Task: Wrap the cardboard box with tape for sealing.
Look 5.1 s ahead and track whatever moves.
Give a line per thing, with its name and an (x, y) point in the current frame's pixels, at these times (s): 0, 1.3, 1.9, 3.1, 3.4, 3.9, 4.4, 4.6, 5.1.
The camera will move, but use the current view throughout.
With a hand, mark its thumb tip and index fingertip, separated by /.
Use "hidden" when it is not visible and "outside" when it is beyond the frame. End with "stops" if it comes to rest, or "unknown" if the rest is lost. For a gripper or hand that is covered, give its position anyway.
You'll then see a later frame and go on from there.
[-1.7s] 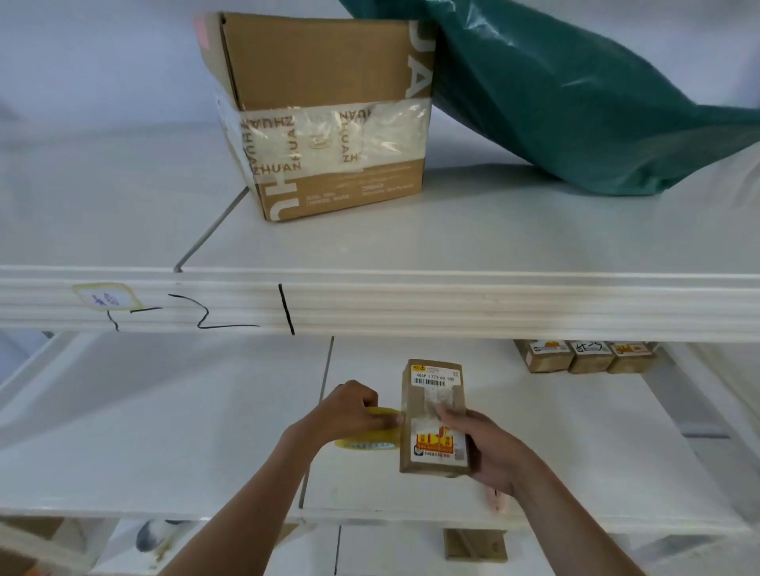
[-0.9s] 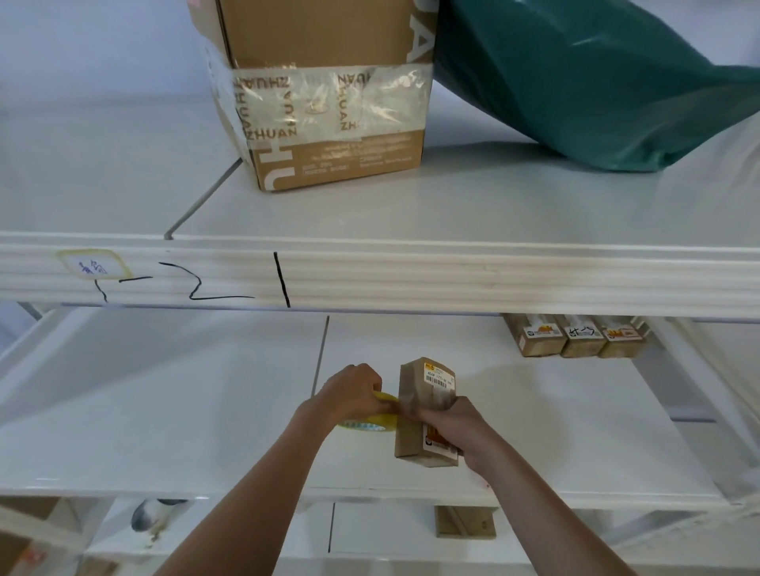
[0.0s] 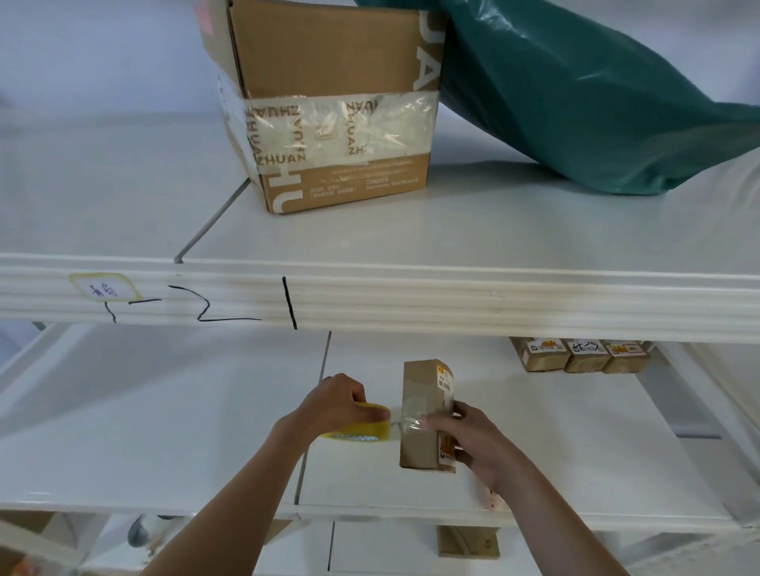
small cardboard box: (427, 416) (429, 432) (426, 426) (417, 422) (419, 420) (430, 425) (436, 430) (439, 427) (429, 413)
yellow tape roll: (359, 424) (368, 428) (338, 424) (353, 435) (353, 436) (367, 439) (368, 439) (354, 436) (353, 427)
left hand: (388, 412)/(359, 414) (391, 414)/(362, 417) (379, 414)/(343, 411) (385, 424)/(361, 426) (393, 418)/(361, 425) (399, 411)/(370, 432) (388, 429)/(367, 433) (386, 426)/(357, 429) (387, 413)/(358, 419)
right hand: (419, 424)/(427, 406) (418, 422)/(431, 425) (424, 417)/(429, 418) (427, 413)/(414, 408) (425, 405)/(420, 408) (401, 427)/(433, 409) (417, 429)/(437, 415) (419, 425)/(441, 410) (418, 417)/(433, 398)

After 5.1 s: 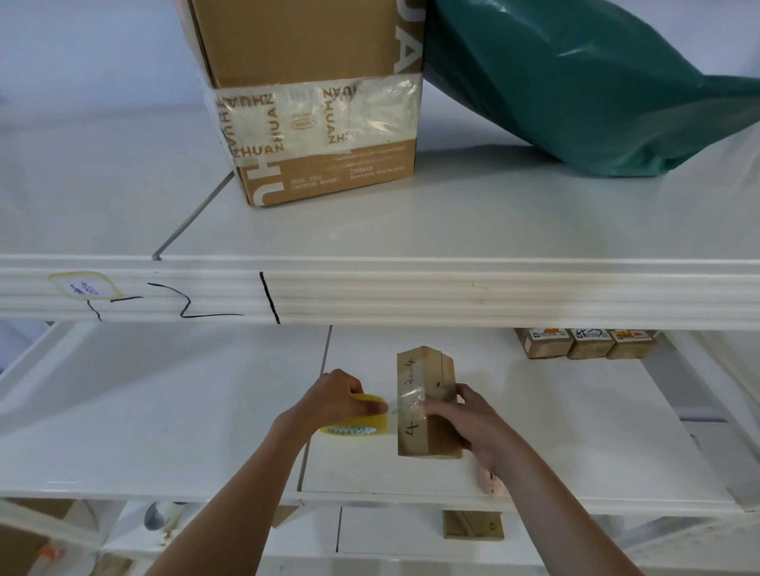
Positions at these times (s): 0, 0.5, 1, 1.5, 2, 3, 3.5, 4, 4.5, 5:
small cardboard box: (427, 403) (419, 405) (425, 417) (438, 423) (436, 417) (427, 414) (441, 414) (442, 408) (425, 406) (433, 413)
yellow tape roll: (354, 417) (362, 420) (372, 424) (375, 427) (348, 425) (364, 429) (365, 430) (352, 432) (362, 424) (377, 430)
left hand: (386, 402)/(358, 409) (391, 405)/(371, 411) (412, 416)/(376, 414) (393, 416)/(366, 418) (387, 412)/(357, 415) (402, 412)/(369, 417) (393, 413)/(361, 422) (389, 416)/(355, 420) (398, 410)/(363, 413) (401, 412)/(372, 420)
right hand: (416, 406)/(433, 387) (413, 408)/(427, 393) (398, 408)/(416, 406) (424, 420)/(426, 419) (427, 413)/(425, 405) (406, 406)/(409, 400) (419, 415)/(429, 407) (421, 413)/(431, 398) (432, 377)/(421, 393) (410, 407)/(423, 407)

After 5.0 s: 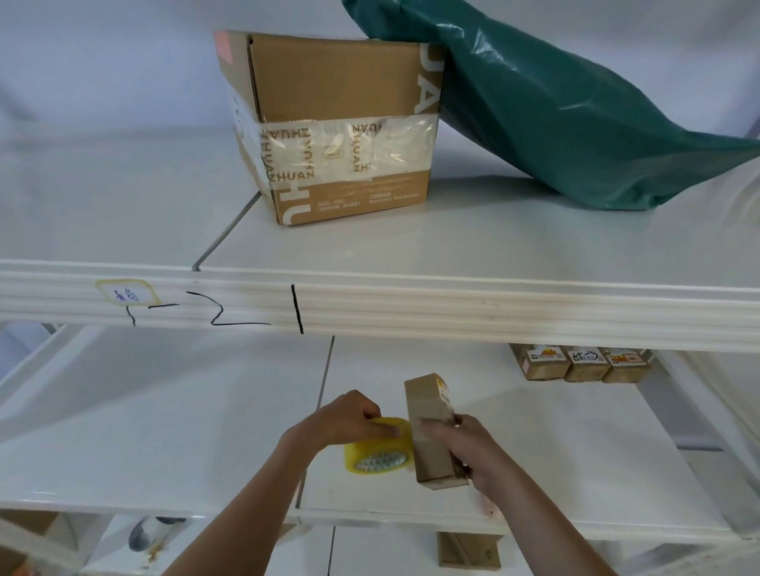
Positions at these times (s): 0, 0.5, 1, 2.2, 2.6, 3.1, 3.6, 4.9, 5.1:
small cardboard box: (435, 430) (440, 423) (426, 424) (428, 433) (423, 429) (429, 432) (427, 449) (432, 457) (429, 458)
yellow tape roll: (379, 447) (351, 442) (366, 443) (361, 447) (358, 444) (361, 440) (367, 450) stops
left hand: (403, 429)/(373, 436) (391, 429)/(354, 434) (405, 426)/(368, 431) (390, 434)/(361, 440) (390, 430)/(358, 435) (397, 430)/(362, 434) (401, 444)/(365, 438) (399, 429)/(371, 437) (391, 431)/(368, 431)
right hand: (413, 424)/(425, 424) (427, 421)/(436, 412) (417, 417)/(406, 420) (418, 432)/(422, 427) (418, 428)/(420, 422) (427, 433)/(420, 429) (411, 448)/(426, 447) (422, 452)/(449, 454) (423, 450)/(448, 447)

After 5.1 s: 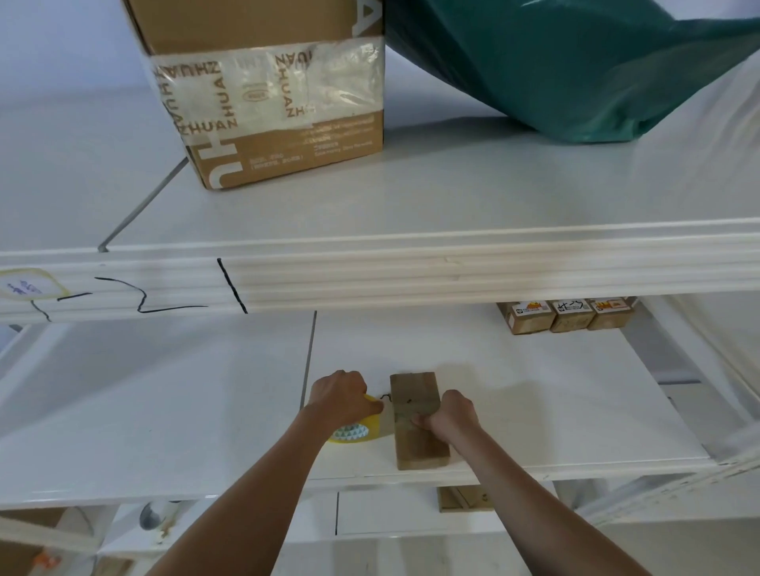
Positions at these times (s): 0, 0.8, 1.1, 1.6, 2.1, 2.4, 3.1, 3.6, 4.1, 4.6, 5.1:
small pink box cutter: hidden (476, 454) (475, 451) (449, 391) (410, 385) (405, 399) (407, 396) (403, 405) (401, 404) (400, 408) (406, 409)
right hand: (412, 413)/(438, 408) (465, 411)/(482, 412) (468, 444)/(479, 441) (440, 379)/(447, 372) (414, 373)/(415, 384) (404, 393)/(403, 403) (404, 390)/(397, 390) (394, 402)/(397, 421) (389, 400)/(393, 414) (391, 405)/(399, 421) (394, 411)/(405, 424)

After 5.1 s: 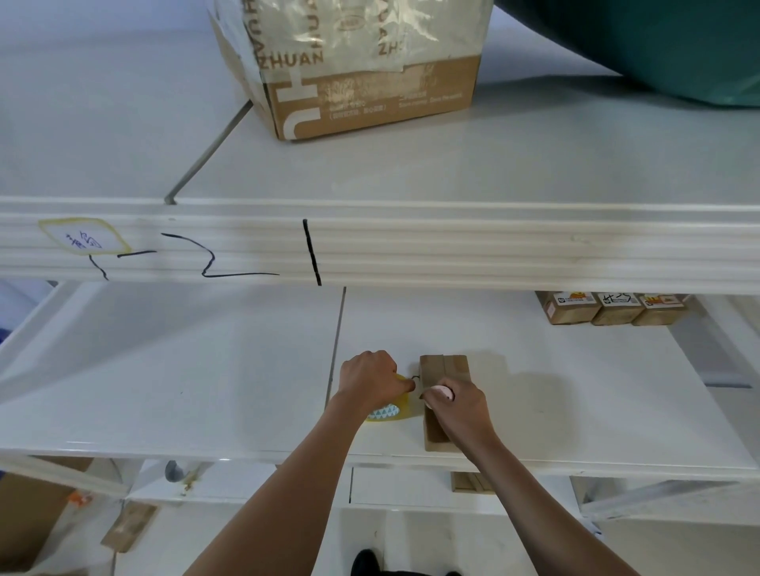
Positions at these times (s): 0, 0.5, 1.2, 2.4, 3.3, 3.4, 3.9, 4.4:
yellow tape roll: (387, 401) (387, 402) (376, 413) (403, 434) (373, 475) (361, 480) (325, 518) (318, 525)
small pink box cutter: (441, 393) (451, 386) (455, 382) hidden (523, 409) stops
left hand: (409, 378)/(386, 385) (416, 389)/(413, 385) (406, 395)/(402, 389) (404, 388)/(405, 388) (387, 474)/(377, 421) (374, 479)/(365, 427) (343, 483)/(332, 453) (331, 503)/(319, 466)
right hand: (428, 394)/(439, 408) (447, 379)/(440, 391) (457, 377)/(448, 387) (515, 398)/(529, 410) (382, 417)/(379, 427) (370, 425)/(369, 432) (346, 455)/(344, 469) (347, 455)/(345, 463)

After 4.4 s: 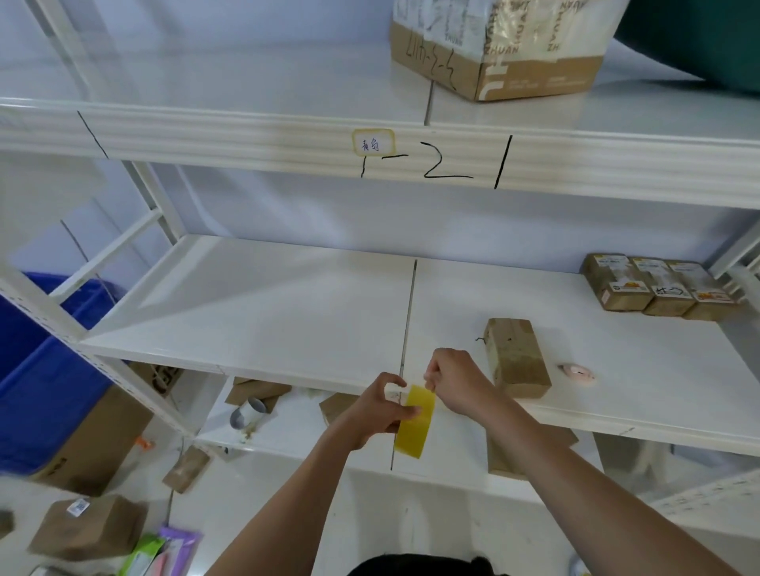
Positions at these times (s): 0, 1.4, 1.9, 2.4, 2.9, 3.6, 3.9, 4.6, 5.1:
yellow tape roll: (414, 422) (414, 446) (411, 438) stops
left hand: (421, 411)/(407, 388) (417, 424)/(398, 418) (412, 420)/(401, 419) (412, 418)/(401, 419) (400, 396)/(398, 409) (495, 346)/(490, 357) (501, 353)/(494, 359) (504, 349)/(497, 359) (498, 347)/(498, 361)
right hand: (437, 374)/(434, 381) (437, 377)/(429, 379) (438, 373)/(425, 378) (427, 369)/(434, 363) (448, 357)/(447, 360) (518, 349)/(540, 339) (527, 352)/(538, 344) (515, 351)/(531, 355) (512, 350)/(529, 355)

